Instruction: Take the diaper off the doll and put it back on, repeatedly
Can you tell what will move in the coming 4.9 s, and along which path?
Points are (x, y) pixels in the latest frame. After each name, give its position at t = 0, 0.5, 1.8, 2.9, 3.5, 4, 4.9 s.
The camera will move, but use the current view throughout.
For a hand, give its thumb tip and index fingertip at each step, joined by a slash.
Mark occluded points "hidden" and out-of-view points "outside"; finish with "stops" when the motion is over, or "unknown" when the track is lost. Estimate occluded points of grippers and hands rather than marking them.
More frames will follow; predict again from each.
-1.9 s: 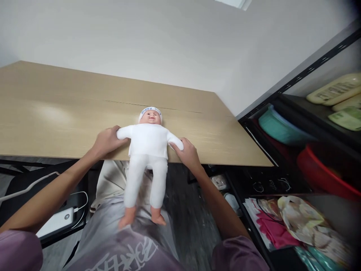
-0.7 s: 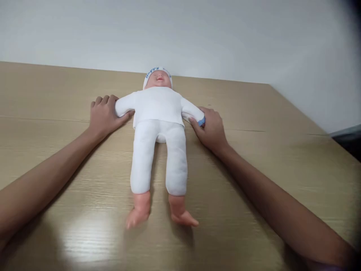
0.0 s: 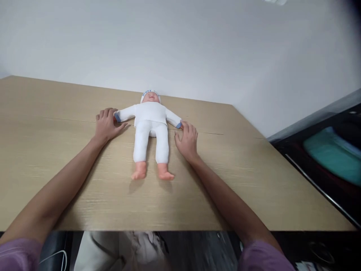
baby doll in white outfit: (151, 120) (150, 123) (150, 123) (151, 123) (146, 119) (141, 112) (149, 124)
white diaper with orange print: (146, 245) (146, 245) (147, 238) (144, 214) (152, 217) (152, 195) (151, 156)
left hand: (127, 123)/(118, 113) outside unknown
right hand: (177, 132)/(180, 121) (170, 270)/(164, 269) (157, 255)/(156, 232) (132, 217)/(137, 188) (138, 180)/(141, 160) unknown

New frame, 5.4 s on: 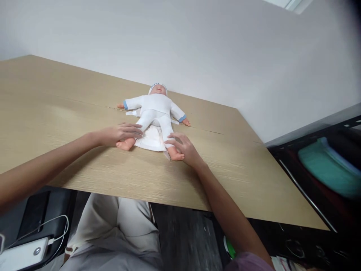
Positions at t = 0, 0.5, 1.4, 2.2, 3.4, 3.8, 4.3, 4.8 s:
baby doll in white outfit: (156, 111) (157, 111) (153, 118) stops
white diaper with orange print: (151, 138) (151, 138) (158, 124) (155, 126) (154, 131) (153, 130) (154, 132) (148, 130)
left hand: (129, 140)/(143, 139) (129, 143)/(143, 142) (147, 114)/(145, 117) (149, 106)/(141, 117) (170, 132)/(170, 121) (168, 131)/(168, 121) (160, 122)/(163, 111) (129, 125)/(124, 124)
right hand: (176, 148)/(165, 144) (169, 147)/(164, 142) (173, 123)/(170, 127) (166, 113)/(167, 123) (179, 129)/(181, 137) (165, 119)/(168, 123) (167, 129)/(162, 119) (149, 115)/(146, 113)

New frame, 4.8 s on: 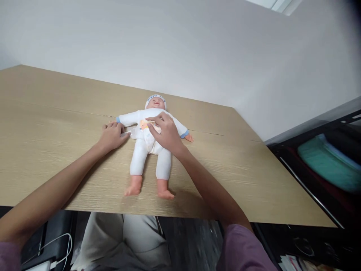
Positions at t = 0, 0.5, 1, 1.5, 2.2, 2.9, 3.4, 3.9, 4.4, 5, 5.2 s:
left hand: (129, 133)/(123, 133) (140, 120)/(134, 127) (148, 118)/(143, 120) (147, 127)/(141, 125) (152, 150)/(146, 151) (149, 150)/(146, 150) (149, 150)/(144, 150) (149, 149)/(137, 137) (149, 146)/(146, 143) (147, 141)/(140, 138) (146, 141)/(137, 136)
right hand: (150, 124)/(146, 121) (141, 127)/(141, 114) (148, 121)/(143, 113) (160, 128)/(153, 125) (157, 154)/(160, 158) (154, 158)/(156, 153) (156, 154)/(161, 149) (160, 151)/(164, 149) (155, 149)/(160, 155) (159, 150)/(161, 151) (162, 149)/(163, 151)

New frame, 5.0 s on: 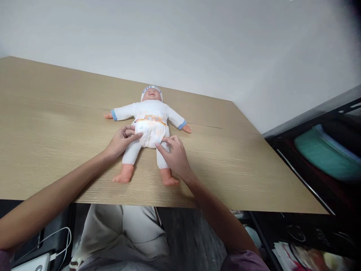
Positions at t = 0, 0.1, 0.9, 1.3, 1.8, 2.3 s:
baby doll in white outfit: (151, 118) (151, 118) (152, 120) (163, 128) outside outside
white diaper with orange print: (150, 132) (150, 132) (152, 135) (169, 144) outside outside
left hand: (144, 133)/(137, 130) (142, 132)/(133, 128) (135, 116)/(131, 108) (142, 123)/(131, 115) outside outside
right hand: (157, 142)/(158, 143) (159, 140)/(160, 143) (171, 119)/(173, 115) (176, 120)/(175, 118) (168, 253)/(152, 227) (148, 252)/(146, 244)

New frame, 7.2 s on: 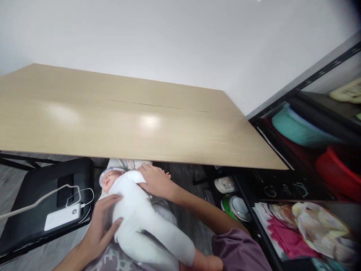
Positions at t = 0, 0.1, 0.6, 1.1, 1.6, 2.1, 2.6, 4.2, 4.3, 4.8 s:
baby doll in white outfit: (133, 207) (129, 209) (132, 213) (154, 160) (150, 126) (152, 105) (153, 101) (150, 97) stops
white diaper with orange print: (129, 164) (129, 164) (129, 164) (129, 164) (129, 164) (129, 164) (129, 164) (129, 164) (129, 164) (147, 189)
left hand: (117, 216)/(117, 199) (103, 215)/(100, 201) (102, 212)/(94, 195) (131, 150)/(130, 138) (135, 120)/(128, 117) (138, 101)/(132, 99) (139, 98)/(132, 95) (140, 202)/(145, 201) (135, 190)/(138, 193) (145, 179)/(136, 184)
right hand: (139, 181)/(138, 175) (135, 183)/(135, 176) (149, 177)/(145, 167) (176, 149)/(177, 143) (169, 122)/(171, 118) (167, 104)/(170, 98) (167, 101)/(171, 95) (165, 171)/(160, 169) (163, 183)/(157, 182) (149, 178)/(149, 175)

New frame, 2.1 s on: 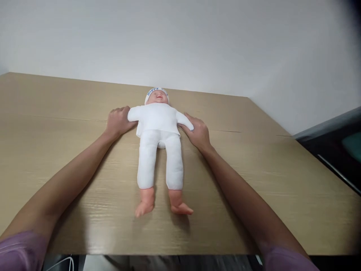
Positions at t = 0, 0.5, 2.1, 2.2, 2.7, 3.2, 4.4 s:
baby doll in white outfit: (159, 128) (159, 120) (158, 126) stops
left hand: (138, 120)/(129, 116) (139, 115)/(130, 109) outside outside outside outside (134, 171)/(160, 156)
right hand: (180, 123)/(184, 114) (179, 117)/(184, 108) outside outside outside/(159, 269) outside (145, 230)/(143, 201)

